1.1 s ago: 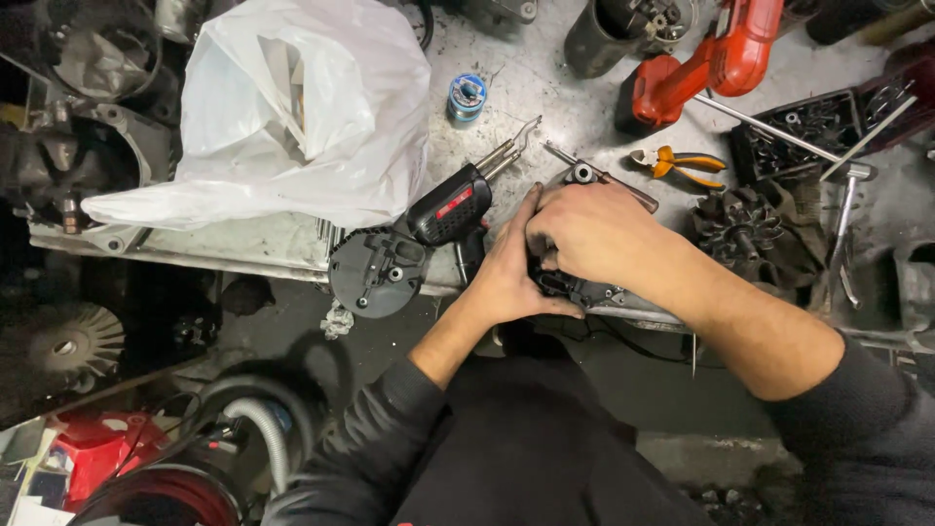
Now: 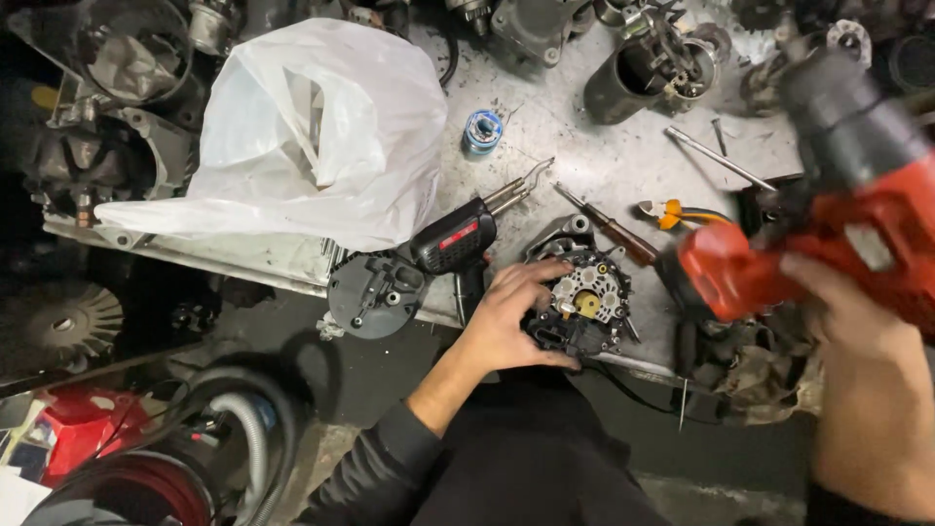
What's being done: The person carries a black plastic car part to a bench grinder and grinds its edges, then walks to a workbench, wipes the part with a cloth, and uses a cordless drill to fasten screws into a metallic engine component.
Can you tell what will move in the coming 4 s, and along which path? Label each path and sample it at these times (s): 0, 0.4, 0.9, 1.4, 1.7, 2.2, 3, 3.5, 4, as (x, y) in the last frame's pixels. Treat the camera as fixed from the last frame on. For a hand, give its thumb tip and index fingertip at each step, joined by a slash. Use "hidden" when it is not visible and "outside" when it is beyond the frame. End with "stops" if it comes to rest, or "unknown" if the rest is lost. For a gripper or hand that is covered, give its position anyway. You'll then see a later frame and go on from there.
red cordless drill: (847, 226) (708, 403) (662, 394) (642, 365) (624, 354) (742, 401) (735, 354) (733, 349) hidden
metal alternator: (579, 292) (570, 292) (571, 293) (567, 290) (567, 286) (570, 288) (564, 280) stops
left hand: (574, 364)/(544, 307) (571, 360)/(542, 312) (570, 360)/(542, 314) (572, 362)/(555, 298) (577, 365)/(556, 296) (592, 361)/(584, 287) (599, 326)/(582, 264) (601, 312)/(582, 268) (599, 314)/(581, 266)
right hand: (783, 268)/(808, 220) (717, 454)/(698, 405) (691, 441)/(669, 392) (664, 422)/(660, 377) (677, 415)/(662, 361) (743, 462)/(731, 404) (758, 431)/(731, 377) (722, 435)/(716, 390) unknown

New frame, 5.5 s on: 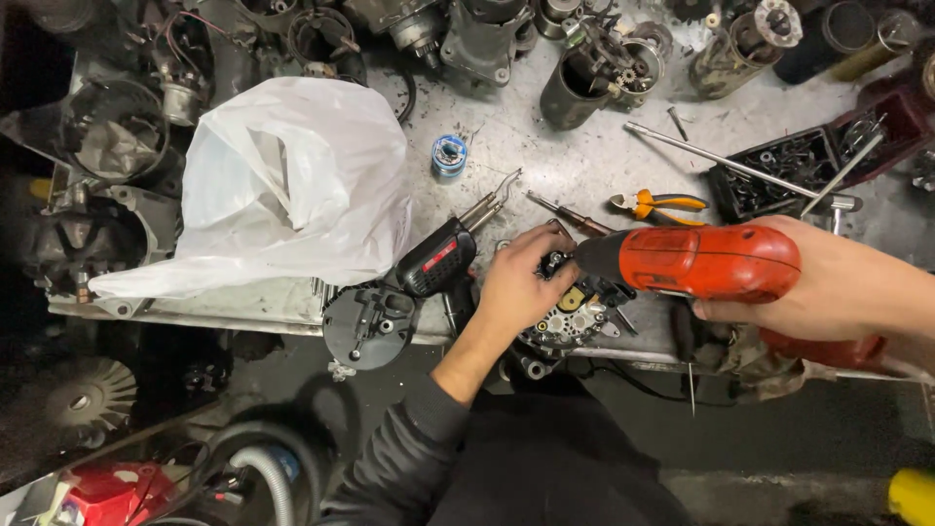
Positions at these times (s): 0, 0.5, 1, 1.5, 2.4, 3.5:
red cordless drill: (701, 266) (676, 241) (666, 235) (672, 238) (660, 248) (671, 230)
left hand: (578, 267)/(568, 243) (580, 270)/(558, 236) (557, 269)/(551, 229) (557, 261)/(561, 237) (573, 270)/(566, 231) (592, 272)/(573, 235)
right hand: (697, 316)/(703, 284) (682, 295)/(698, 260) (686, 291)/(702, 267) (689, 297)/(712, 260) (716, 299)/(705, 273) (684, 286)/(696, 259)

